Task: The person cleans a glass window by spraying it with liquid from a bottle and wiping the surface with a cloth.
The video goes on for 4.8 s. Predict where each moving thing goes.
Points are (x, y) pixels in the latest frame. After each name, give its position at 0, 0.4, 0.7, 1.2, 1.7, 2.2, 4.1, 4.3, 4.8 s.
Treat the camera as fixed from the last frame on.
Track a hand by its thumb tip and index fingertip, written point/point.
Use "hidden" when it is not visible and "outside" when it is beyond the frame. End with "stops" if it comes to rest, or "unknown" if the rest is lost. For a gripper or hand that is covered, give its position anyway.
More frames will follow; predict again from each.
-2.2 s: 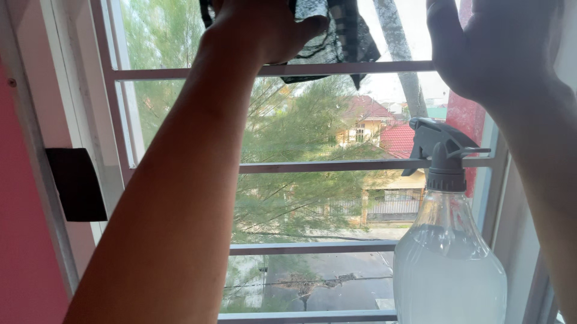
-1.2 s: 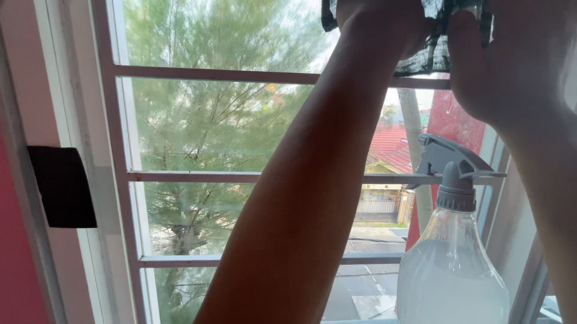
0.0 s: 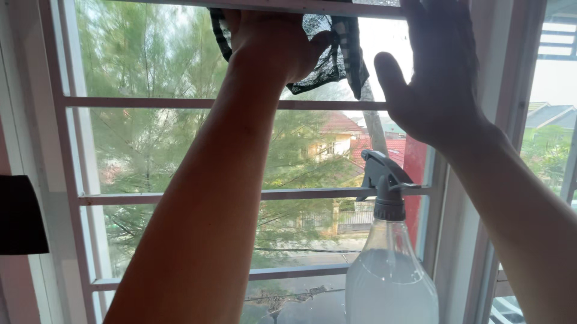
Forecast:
dark plaid cloth: (316, 45) (362, 26) (368, 31) (359, 42) (404, 29) (391, 51) (367, 46) (379, 40) (404, 54)
left hand: (329, 37)/(293, 1) (395, 43)/outside (390, 66)/(390, 4) (372, 69)/(365, 1) (426, 47)/outside (395, 71)/(403, 14) (384, 39)/(350, 21) (390, 30)/(348, 34) (420, 59)/(408, 27)
right hand: (385, 60)/outside (414, 63)/(416, 1) (414, 59)/(420, 6) (474, 75)/(484, 37) (473, 81)/(478, 38) (479, 78)/(481, 52) (499, 85)/(489, 56) (496, 86)/(487, 57) (495, 83)/(488, 56)

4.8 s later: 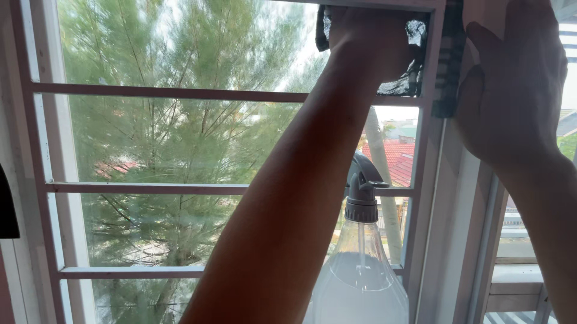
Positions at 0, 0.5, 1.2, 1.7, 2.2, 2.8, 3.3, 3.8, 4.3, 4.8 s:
dark plaid cloth: (397, 47) (359, 53) (382, 10) (393, 18) (352, 34) (360, 16) (388, 41) (338, 49) (348, 41) (400, 53)
left hand: (412, 52)/(401, 18) (359, 61)/(362, 5) (391, 16)/outside (380, 50)/outside (337, 49)/(355, 2) (364, 21)/outside (397, 34)/(376, 4) (345, 39)/(314, 13) (362, 19)/(332, 19) (410, 48)/(391, 24)
right hand: (490, 77)/(481, 47) (497, 78)/(486, 40) (488, 66)/(485, 33) (488, 67)/(488, 32) (489, 70)/(489, 34) (478, 78)/(479, 44) (456, 85)/(463, 46) (447, 88)/(466, 37) (460, 97)/(480, 55) (447, 97)/(467, 52)

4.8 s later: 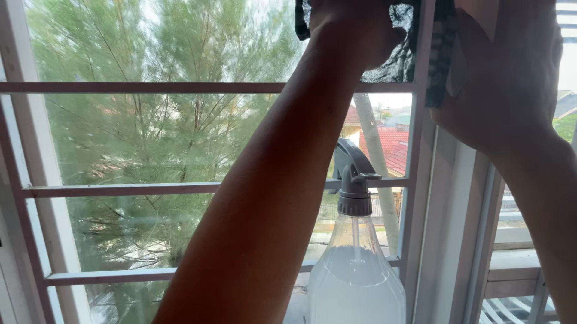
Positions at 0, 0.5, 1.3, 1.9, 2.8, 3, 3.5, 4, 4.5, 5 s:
dark plaid cloth: (392, 38) (334, 31) (350, 15) (319, 35) outside (333, 10) (256, 13) outside (305, 12) (247, 16)
clear spray bottle with gray trigger: (356, 254) (356, 254) (356, 254) (356, 254) (356, 254) (356, 254) (356, 254) (356, 254) (356, 254) (327, 256)
left hand: (402, 32)/(382, 8) (342, 48)/outside (363, 25)/outside (321, 58)/outside (349, 11)/outside (343, 30)/outside (273, 41)/outside (293, 15)/outside (316, 39)/outside (228, 33)/outside
right hand: (442, 82)/(461, 33) (450, 83)/(473, 38) (450, 81)/(474, 36) (441, 71)/(466, 16) (443, 72)/(471, 16) (443, 74)/(471, 17) (439, 73)/(464, 21) (466, 81)/(490, 32) (340, 209)/(370, 195) (309, 151)/(320, 182)

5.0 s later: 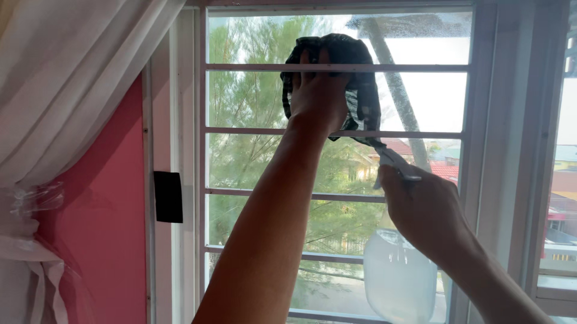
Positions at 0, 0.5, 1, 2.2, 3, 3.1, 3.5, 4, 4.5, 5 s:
dark plaid cloth: (338, 81) (289, 88) (278, 87) (275, 63) (282, 47) (291, 47) (367, 47) (281, 50) (262, 45) (326, 47)
clear spray bottle with gray trigger: (399, 243) (382, 166) (380, 143) (374, 149) (382, 155) (383, 152) (395, 156) (399, 153) (406, 154) (409, 157)
left hand: (326, 92)/(354, 64) (284, 105)/(300, 67) (274, 101)/(279, 69) (289, 73)/(275, 40) (300, 66)/(277, 16) (313, 69)/(295, 15) (383, 56)/(373, 27) (304, 49)/(281, 16) (268, 65)/(259, 20) (338, 58)/(330, 18)
right hand: (385, 172)/(390, 195) (383, 86)/(377, 69) (409, 42)/(385, 44) (397, 50)/(370, 58) (404, 56)/(373, 72) (406, 56)/(375, 71) (420, 57)/(390, 67) (424, 56)/(397, 67) (434, 57)/(404, 66) (439, 56)/(404, 66)

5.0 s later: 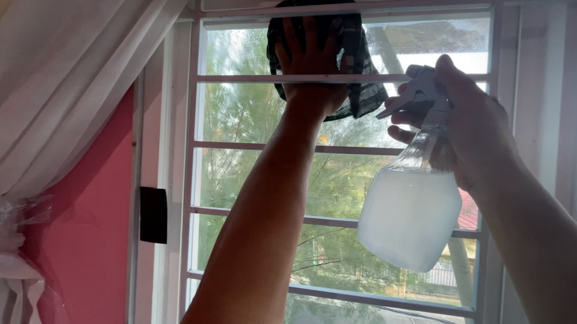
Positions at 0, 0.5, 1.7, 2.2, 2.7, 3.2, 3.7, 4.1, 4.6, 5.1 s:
dark plaid cloth: (326, 59) (379, 60) (408, 61) (315, 67) (259, 68) (258, 68) (294, 72) (336, 65) (389, 63) (425, 63)
clear spray bottle with gray trigger: (415, 178) (541, 184) (531, 195) (430, 195) (391, 189) (435, 200) (434, 225) (429, 221) stops
left hand: (339, 70)/(330, 29) (406, 61)/(389, 24) (419, 61)/(410, 42) (322, 66)/(314, 35) (265, 63)/(249, 31) (271, 65)/(253, 25) (318, 67)/(301, 30) (361, 65)/(350, 37) (418, 68)/(414, 42) (450, 67)/(448, 42)
right hand: (447, 61)/(408, 74) outside/(527, 57) (551, 48)/(502, 74) (451, 69)/(418, 88) (421, 74)/(390, 88) (419, 92)/(413, 114) (408, 135)/(406, 134) (486, 89)/(468, 92) (472, 122)/(460, 104) (483, 128)/(467, 102)

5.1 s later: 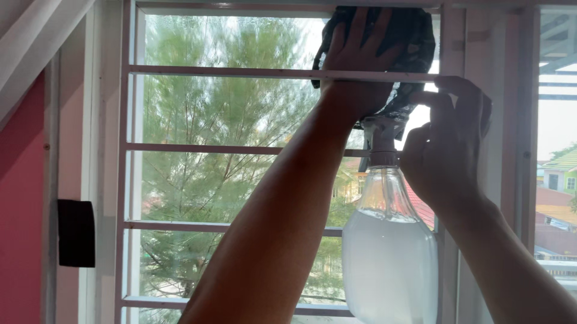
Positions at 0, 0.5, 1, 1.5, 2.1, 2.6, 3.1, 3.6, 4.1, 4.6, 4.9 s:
dark plaid cloth: (379, 61) (295, 65) (214, 60) (210, 62) (193, 46) (206, 42) (239, 52) (295, 55) (323, 57) (370, 53) (396, 68)
left hand: (402, 67)/(400, 42) (301, 61)/(297, 35) (221, 60)/(211, 33) (204, 65)/(209, 30) (204, 63)/(208, 22) (217, 93)/(213, 87) (210, 73)/(209, 67) (254, 66)/(258, 69) (277, 61)/(271, 33) (323, 58)/(319, 40) (265, 51)/(257, 58)
right hand: (433, 127)/(418, 101) (424, 129)/(418, 108) (362, 87)/(363, 63) (206, 67)/(208, 61) (195, 38)/(190, 29) (159, 34)/(191, 8) (236, 54)/(238, 37) (328, 40)/(333, 41) (350, 51)/(335, 11) (346, 49)/(388, 27) (360, 46)/(411, 11)

